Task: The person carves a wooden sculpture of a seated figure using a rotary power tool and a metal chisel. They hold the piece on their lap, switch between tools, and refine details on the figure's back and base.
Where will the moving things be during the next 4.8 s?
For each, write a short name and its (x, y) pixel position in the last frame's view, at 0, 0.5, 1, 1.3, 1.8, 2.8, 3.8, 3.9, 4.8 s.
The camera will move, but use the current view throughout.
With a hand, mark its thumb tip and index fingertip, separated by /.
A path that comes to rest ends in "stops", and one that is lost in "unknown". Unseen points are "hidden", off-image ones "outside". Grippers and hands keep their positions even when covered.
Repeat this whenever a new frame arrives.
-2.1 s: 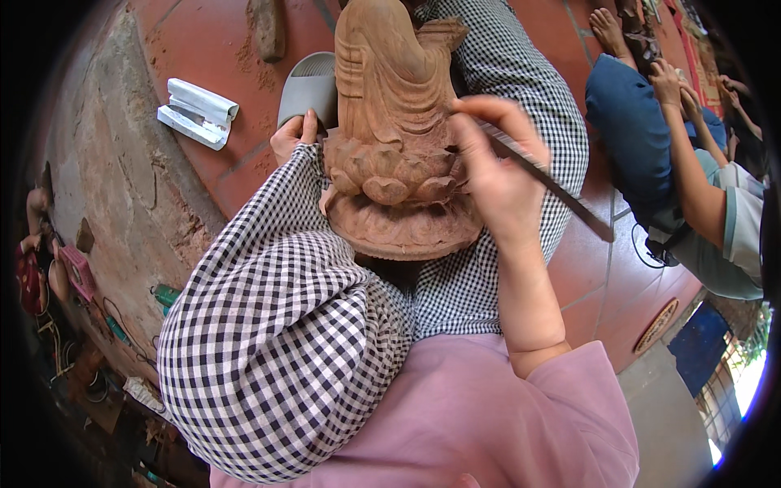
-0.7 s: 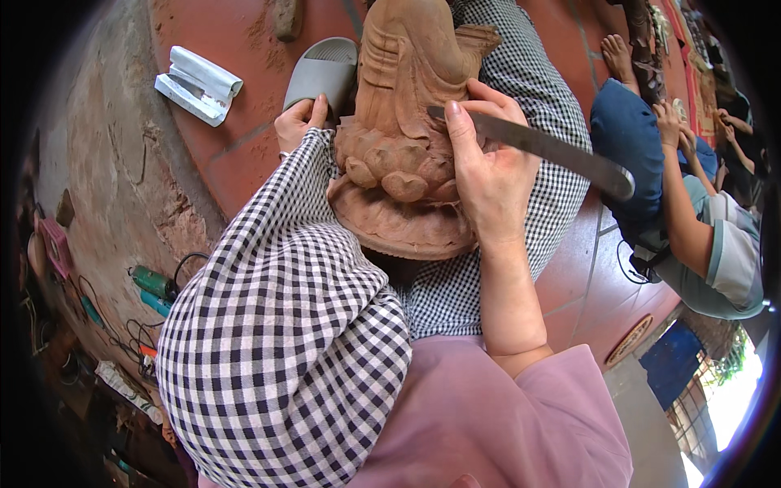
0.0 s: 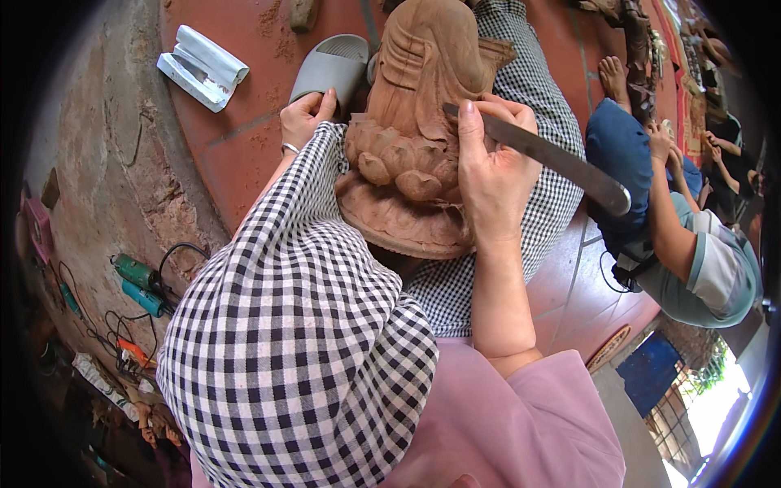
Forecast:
flat metal chisel: (539, 150) (536, 154) (551, 153) (542, 154) (556, 144) (559, 156) (542, 146) (544, 147) (543, 155)
right hand: (469, 109)/(473, 112) (465, 112)/(476, 113) (477, 114)/(478, 126) (471, 109)/(473, 116) (469, 110)/(475, 116) (480, 122)/(481, 127) (474, 118)/(481, 114) (475, 118)/(480, 115) (474, 123)/(476, 123)

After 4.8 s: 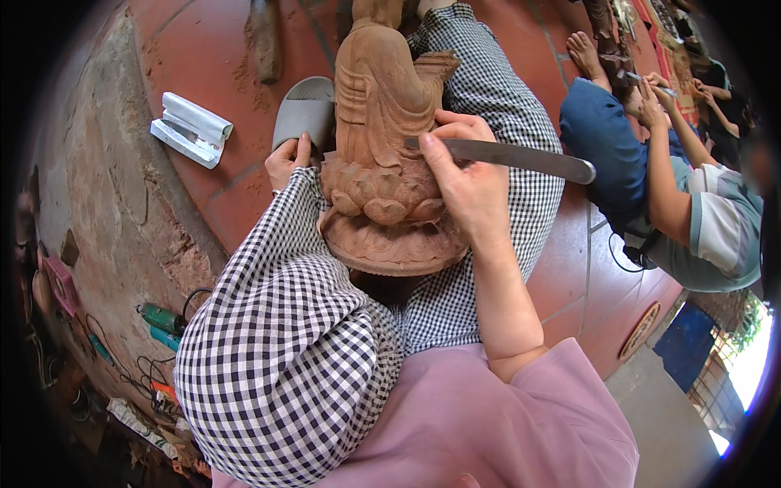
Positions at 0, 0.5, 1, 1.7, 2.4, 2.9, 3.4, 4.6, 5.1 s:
flat metal chisel: (503, 154) (523, 142) (500, 157) (508, 142) (510, 137) (502, 134) (524, 123) (395, 141) (366, 133)
right hand: (427, 140)/(432, 139) (447, 132)/(443, 133) (428, 142)/(435, 137) (442, 135)/(439, 131) (436, 134)/(436, 137) (437, 128)/(440, 133) (449, 123)/(447, 126) (402, 132)/(396, 134) (400, 126)/(389, 128)

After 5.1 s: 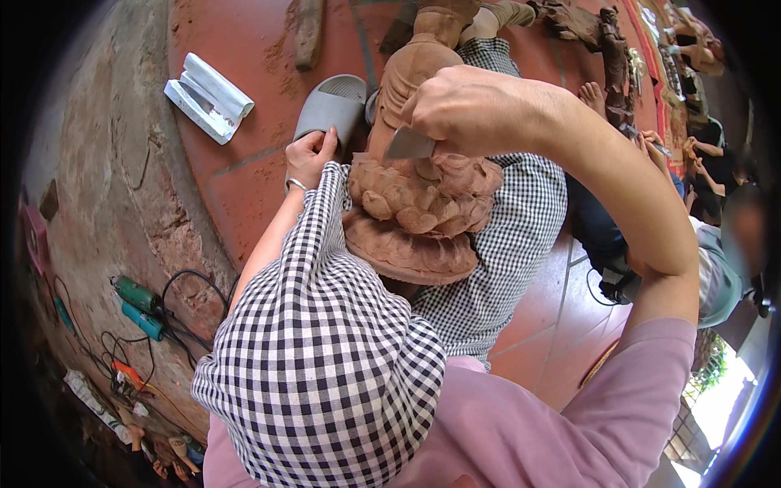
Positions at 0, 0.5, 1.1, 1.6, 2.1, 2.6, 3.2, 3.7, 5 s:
flat metal chisel: (411, 143) (453, 151) (593, 153) (553, 190) (543, 175) (535, 185) (518, 179) (523, 200) (499, 203)
right hand: (445, 144)/(434, 143) (460, 159)/(454, 149) (515, 152)/(512, 141) (496, 171)/(498, 167) (490, 160)/(492, 155) (474, 162)/(480, 158) (462, 146)/(469, 151) (465, 154)/(473, 157) (458, 145)/(471, 148)

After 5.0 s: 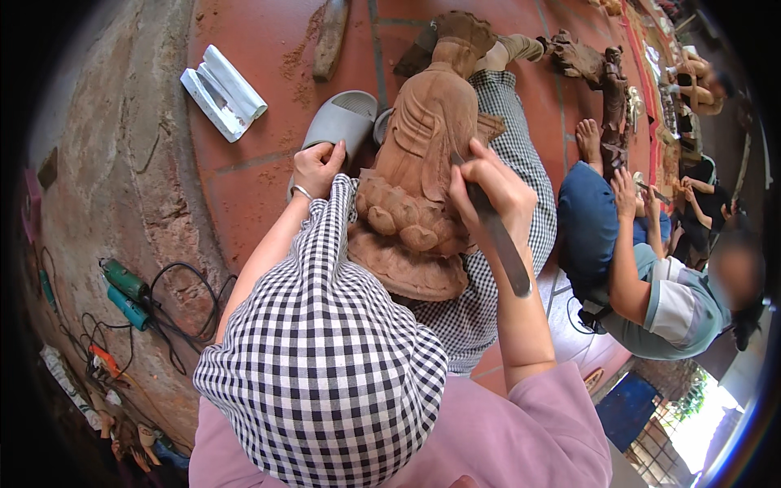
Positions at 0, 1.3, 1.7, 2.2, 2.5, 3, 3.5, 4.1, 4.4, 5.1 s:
flat metal chisel: (494, 227) (510, 196) (516, 228) (513, 205) (516, 207) (528, 220) (517, 235) (496, 233) (494, 222) (508, 227)
right hand: (461, 170)/(473, 174) (458, 142)/(473, 145) (474, 173)/(482, 174) (472, 161)/(479, 166) (472, 166)/(478, 166) (484, 177)/(489, 177) (471, 191)/(479, 185) (459, 181)/(470, 183) (456, 166)/(468, 170) (468, 184)/(477, 183)

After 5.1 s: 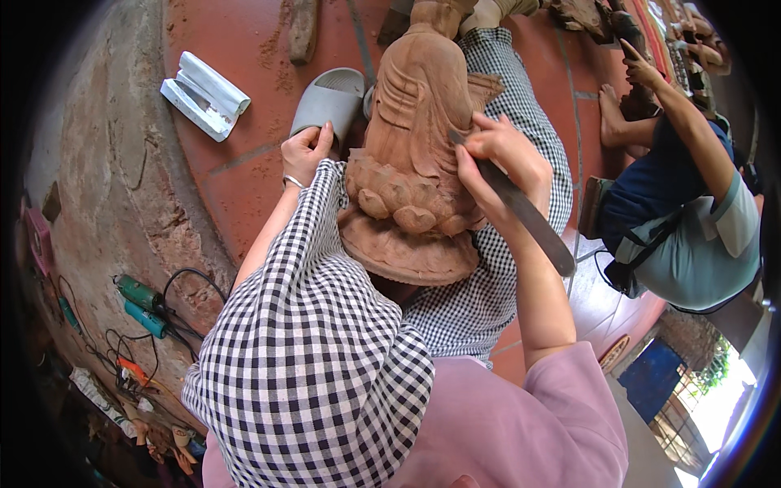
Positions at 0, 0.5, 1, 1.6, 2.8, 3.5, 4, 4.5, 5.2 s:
flat metal chisel: (515, 200) (518, 202) (519, 206) (500, 201) (511, 77) (538, 160) (557, 160) (564, 181) (557, 176)
wooden seated figure sculpture: (415, 140) (415, 140) (415, 140) (415, 140) (415, 140) (421, 135) (456, 141) (486, 140) (444, 135)
left hand: (329, 123)/(318, 148) (326, 123)/(316, 147) (327, 125)/(317, 147) (328, 123)/(316, 148) (331, 121)/(322, 142) (356, 146)/(356, 127) (391, 157)/(382, 115) (366, 133)/(358, 103) (353, 109)/(353, 95)
right hand: (465, 154)/(475, 152) (463, 151)/(476, 150) (468, 159)/(481, 159) (446, 153)/(460, 155) (451, 118)/(461, 101) (504, 123)/(499, 121) (536, 127)/(529, 123) (528, 153)/(519, 152) (515, 152)/(508, 156)

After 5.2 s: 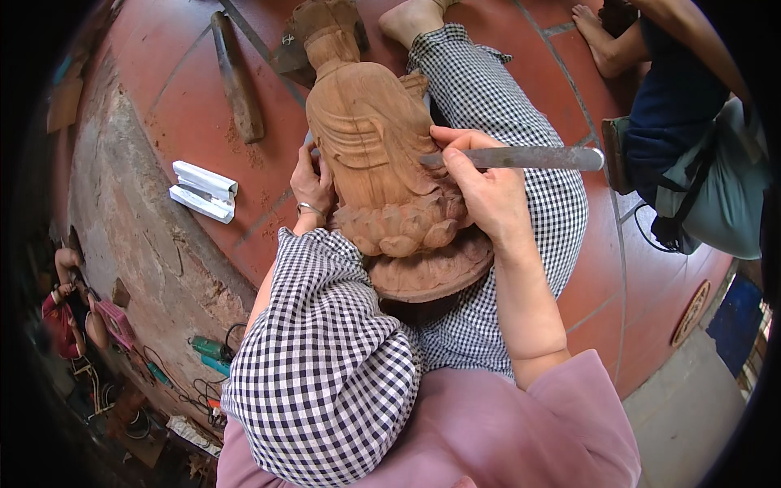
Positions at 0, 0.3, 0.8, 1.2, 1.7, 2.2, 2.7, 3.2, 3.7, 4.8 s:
flat metal chisel: (512, 157) (518, 155) (510, 156) (518, 145) (513, 151) (515, 150) (529, 127) (512, 151) (508, 151) (495, 136)
left hand: (323, 155)/(318, 143) (323, 154)/(317, 143) (322, 154)/(316, 142) (321, 152)/(314, 141) (321, 152)/(316, 142) (321, 152)/(316, 142) (320, 152)/(316, 141) (324, 153)/(320, 143) (332, 179)/(330, 171) (331, 190)/(331, 184)
right hand: (446, 152)/(445, 158) (449, 154)/(446, 157) (447, 150)/(445, 153) (451, 152)/(451, 164) (457, 152)/(454, 160) (452, 152)/(447, 154) (470, 143)/(496, 100) (517, 171)/(493, 128) (469, 145)/(462, 141) (443, 148)/(443, 152)

